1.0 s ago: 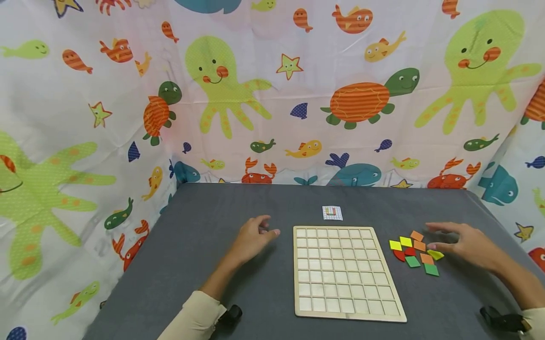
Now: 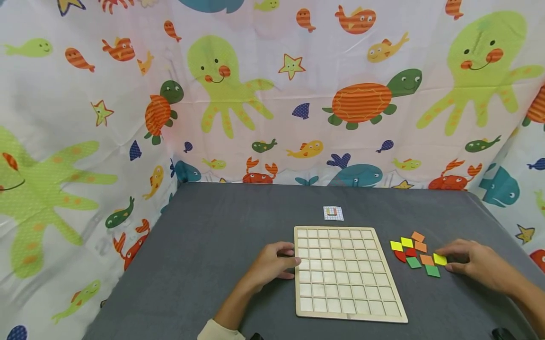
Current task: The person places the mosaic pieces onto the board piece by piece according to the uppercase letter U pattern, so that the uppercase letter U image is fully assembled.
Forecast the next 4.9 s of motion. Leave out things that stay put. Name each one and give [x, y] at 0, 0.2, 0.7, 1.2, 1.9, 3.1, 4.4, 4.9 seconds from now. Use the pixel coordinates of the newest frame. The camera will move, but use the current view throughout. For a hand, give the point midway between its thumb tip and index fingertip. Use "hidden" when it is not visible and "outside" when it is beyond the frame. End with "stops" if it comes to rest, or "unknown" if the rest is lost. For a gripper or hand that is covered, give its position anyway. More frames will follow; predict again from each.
yellow square tile: [440, 259] [442, 259] [437, 256] [409, 246] [371, 238] [326, 241] [313, 242] [313, 243]
left hand: [300, 250] [300, 252] [300, 258] stops
right hand: [438, 258] [440, 258] [434, 256] [405, 246] [370, 239] [328, 240] [315, 241] [316, 239]

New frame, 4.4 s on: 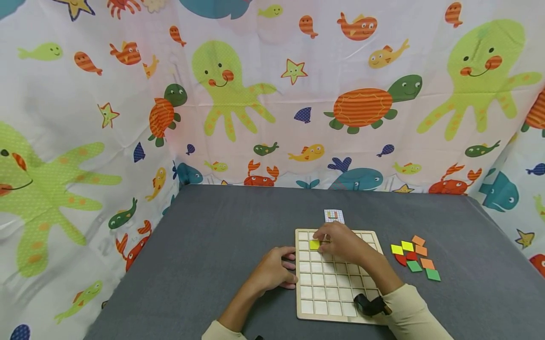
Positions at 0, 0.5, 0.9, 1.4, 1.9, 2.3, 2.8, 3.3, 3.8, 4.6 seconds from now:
right hand: [316, 243] [317, 242] [329, 240] [349, 239] [367, 237] [379, 237] [394, 239] [401, 241] [405, 242] [407, 243]

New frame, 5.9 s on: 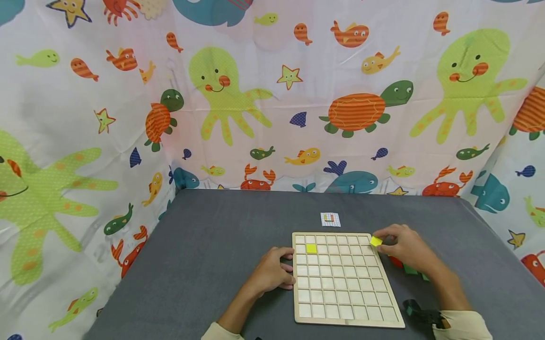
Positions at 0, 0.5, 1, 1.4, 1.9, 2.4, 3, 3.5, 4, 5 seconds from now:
yellow square tile: [376, 242] [365, 243] [353, 244] [343, 247] [331, 251] [319, 255] [313, 258] stops
right hand: [374, 243] [364, 243] [351, 243] [343, 246] [332, 250] [320, 254] [314, 256] [314, 254] [313, 254] [345, 248]

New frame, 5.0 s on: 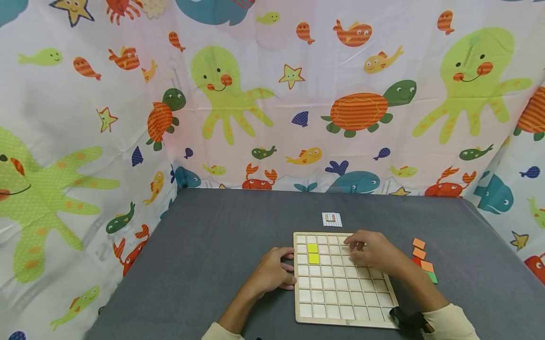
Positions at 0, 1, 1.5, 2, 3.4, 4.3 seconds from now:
yellow square tile: hidden [394, 251] [396, 252] [396, 253] [366, 246] [336, 252]
right hand: [347, 248] [384, 251] [392, 252] [395, 253] [365, 247] [336, 253]

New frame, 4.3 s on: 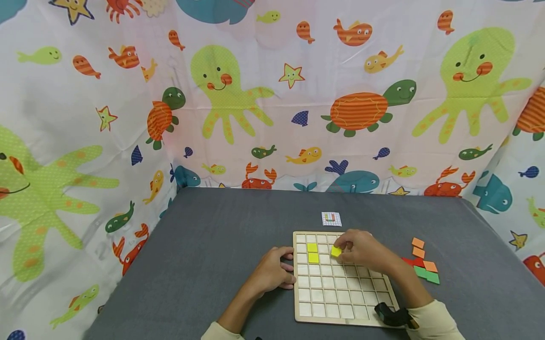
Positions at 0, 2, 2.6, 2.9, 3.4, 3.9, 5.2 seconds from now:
yellow square tile: [336, 251] [314, 269] stops
right hand: [336, 253] [316, 269] [327, 263] [341, 261] [368, 257] [389, 259] [406, 261]

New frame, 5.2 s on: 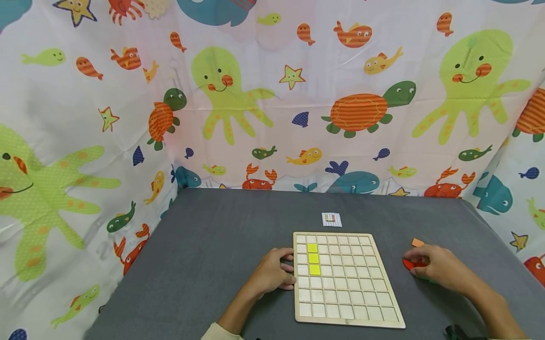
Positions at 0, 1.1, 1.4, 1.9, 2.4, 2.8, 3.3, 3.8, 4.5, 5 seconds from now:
red quarter-circle tile: [409, 264] [384, 261] [372, 259] [349, 260] [331, 267] [322, 273] [316, 278] stops
right hand: [407, 262] [379, 261] [369, 260] [347, 261] [329, 266] [321, 272] [316, 279] [316, 281] [320, 274] [336, 267]

